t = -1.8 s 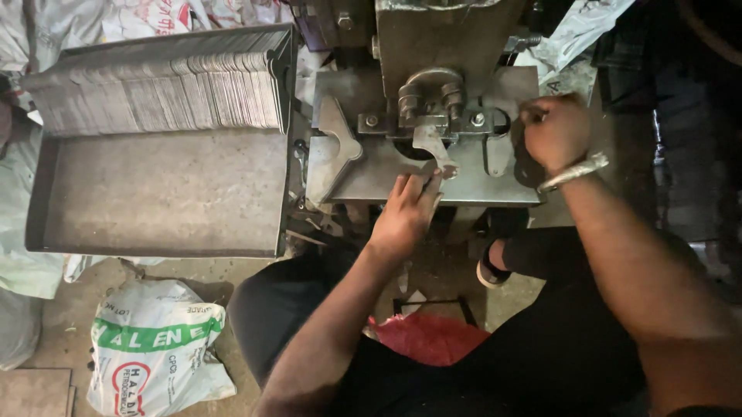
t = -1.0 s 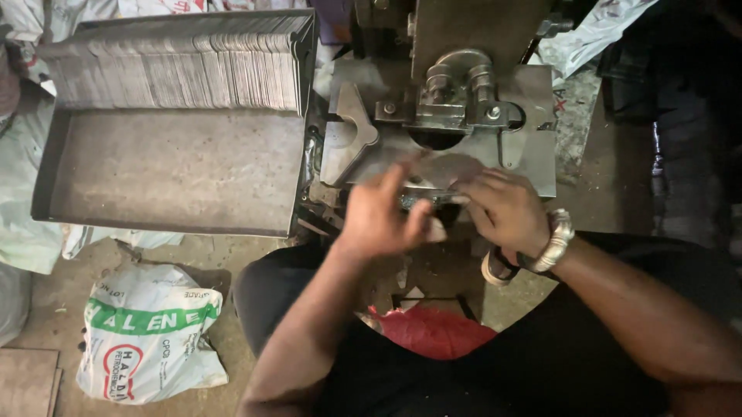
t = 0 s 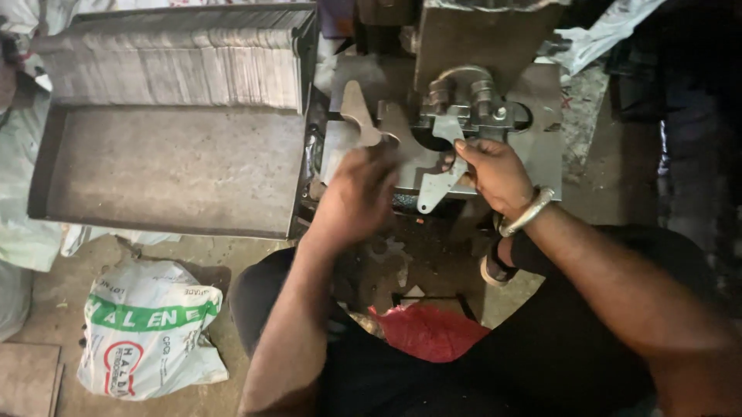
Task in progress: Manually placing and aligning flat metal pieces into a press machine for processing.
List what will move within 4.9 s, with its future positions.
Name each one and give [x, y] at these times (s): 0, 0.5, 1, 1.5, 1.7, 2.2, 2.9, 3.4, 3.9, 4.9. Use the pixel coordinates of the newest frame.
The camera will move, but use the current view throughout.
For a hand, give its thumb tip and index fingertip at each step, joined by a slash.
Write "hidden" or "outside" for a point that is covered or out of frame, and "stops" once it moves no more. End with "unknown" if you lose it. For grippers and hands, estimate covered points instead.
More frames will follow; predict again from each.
flat notched metal plate: [450, 164] [549, 137] [530, 118] [534, 127] [534, 127] [534, 127] [534, 127] hidden hidden hidden
flat notched metal plate: [406, 151] [458, 147] [454, 150] [442, 147] [443, 177] [447, 160] [492, 177] [534, 124] hidden hidden
flat notched metal plate: [363, 125] [363, 125] [363, 125] [363, 125] [363, 125] [363, 125] [455, 157] [452, 152] [474, 140] [479, 169]
left hand: [389, 182]/[393, 154] [458, 186]/[456, 159] [454, 193]/[453, 163] [448, 193]/[446, 174] [392, 165]/[385, 137] [348, 169]/[343, 144] [443, 192]/[448, 166] [452, 193]/[452, 165] [474, 201]/[478, 167] [364, 184]/[362, 159]
right hand: [460, 144]/[453, 151] [556, 126]/[559, 124] [531, 110]/[546, 105] [460, 187]/[446, 158] [457, 184]/[443, 175] [455, 143]/[448, 153] [503, 160]/[500, 163] [543, 101]/[550, 100] [507, 167]/[510, 151] [484, 143]/[485, 152]

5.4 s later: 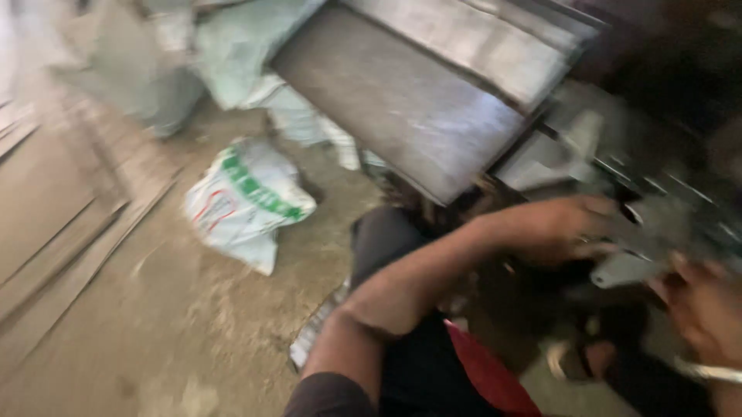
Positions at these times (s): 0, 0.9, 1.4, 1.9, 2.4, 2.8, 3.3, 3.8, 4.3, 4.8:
flat notched metal plate: [643, 264] outside outside outside outside outside hidden hidden hidden hidden
flat notched metal plate: [655, 226] [677, 231] [661, 247] [629, 248] [640, 242] [717, 281] outside outside stops
flat notched metal plate: [574, 156] [574, 156] [574, 156] [574, 156] [598, 168] [678, 231] [691, 246] [692, 237] [663, 254] [666, 247]
left hand: [602, 246]/[612, 231] [623, 267]/[642, 245] [623, 261]/[642, 231] [525, 191]/[544, 170] [566, 204]/[585, 186] [612, 262]/[644, 245] [623, 274]/[650, 251] [621, 272]/[638, 247] [549, 191]/[563, 175] [554, 190]/[566, 174]
right hand: [685, 259]/[674, 265] outside [643, 281]/[641, 250] [648, 228]/[631, 232] [652, 229]/[636, 232] [733, 278]/[732, 271] outside [633, 275]/[648, 238] [655, 236]/[632, 240] [655, 227]/[631, 233]

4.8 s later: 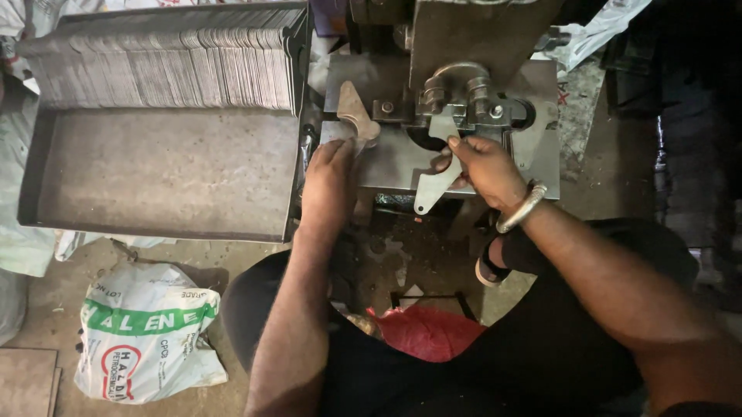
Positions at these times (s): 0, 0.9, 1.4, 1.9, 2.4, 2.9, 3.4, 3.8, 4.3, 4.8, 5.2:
flat notched metal plate: [446, 164] [541, 115] [541, 115] [541, 115] [541, 115] [541, 115] hidden hidden hidden hidden hidden
flat notched metal plate: [362, 125] [454, 143] [455, 144] [440, 175] [447, 163] [445, 159] [543, 127] [528, 120] [538, 121] stops
flat notched metal plate: hidden [357, 134] [357, 134] [357, 134] [357, 134] [429, 156] [452, 145] [452, 149] [445, 146] [441, 162] [447, 165]
left hand: [357, 161]/[356, 142] [448, 189]/[446, 164] [451, 190]/[452, 162] [411, 184]/[404, 158] [349, 170]/[348, 145] [414, 198]/[422, 174] [448, 186]/[449, 159] [449, 191]/[451, 161] [446, 195]/[441, 172] [353, 166]/[344, 147] [345, 164]/[348, 144]
right hand: [452, 139]/[442, 153] [542, 105]/[548, 103] [510, 129]/[515, 114] [455, 200]/[442, 188] [453, 140]/[444, 151] [452, 143]/[447, 150] [555, 112]/[555, 112] [531, 99]/[545, 95] [456, 185]/[441, 150] [449, 144]/[439, 155] [451, 141]/[441, 154]

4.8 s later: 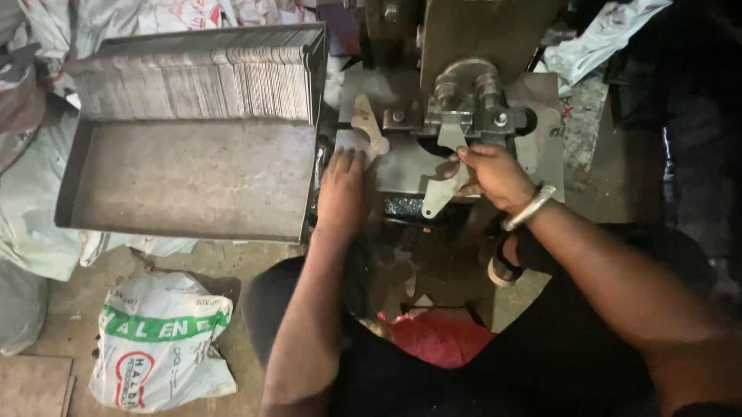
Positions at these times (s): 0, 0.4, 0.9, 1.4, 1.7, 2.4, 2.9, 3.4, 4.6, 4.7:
flat notched metal plate: [453, 169] [459, 172] [458, 193] [543, 137] [542, 134] [541, 128] [541, 128] [541, 128] hidden hidden
flat notched metal plate: [372, 137] [372, 137] [458, 157] [464, 156] [464, 158] [443, 182] [455, 169] [453, 173] [545, 133] [545, 133]
flat notched metal plate: hidden hidden [373, 142] [373, 142] [373, 142] [373, 142] [373, 142] [425, 155] [461, 149] [458, 150]
left hand: [371, 170]/[362, 153] [363, 169]/[366, 151] [433, 196]/[438, 175] [460, 195]/[461, 170] [461, 197]/[462, 172] [428, 192]/[415, 146] [360, 177]/[363, 148] [402, 193]/[413, 163] [459, 197]/[462, 170] [457, 198]/[456, 174]
right hand: [461, 153]/[452, 163] [463, 150]/[454, 162] [478, 166]/[470, 164] [553, 121]/[559, 119] [543, 118]/[556, 110] [466, 202]/[455, 192] [461, 147]/[451, 157] [466, 156]/[459, 162] [486, 180]/[472, 155] [468, 188]/[455, 163]

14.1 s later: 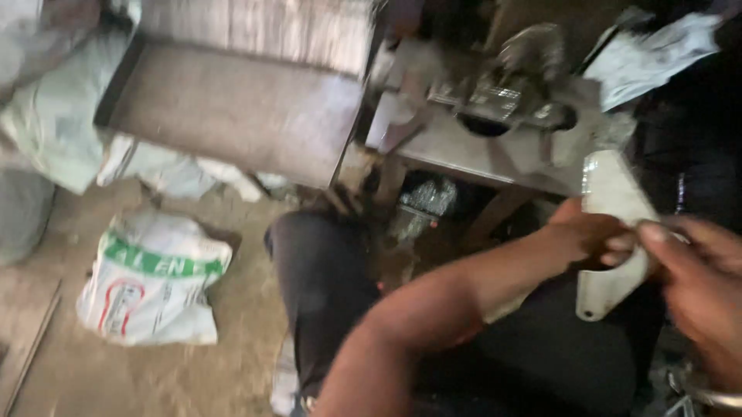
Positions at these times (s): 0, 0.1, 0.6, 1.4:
flat notched metal plate: [626, 235] [578, 203] [489, 150] [488, 156]
flat notched metal plate: hidden [408, 108] [408, 108] [458, 133]
left hand: [626, 248]/[615, 257] [553, 222]/[547, 220] [402, 146]/[395, 117] [443, 162]/[452, 134]
right hand: [656, 223]/[640, 225] [599, 187]/[586, 195] [502, 135]/[492, 141] [502, 141]/[493, 146]

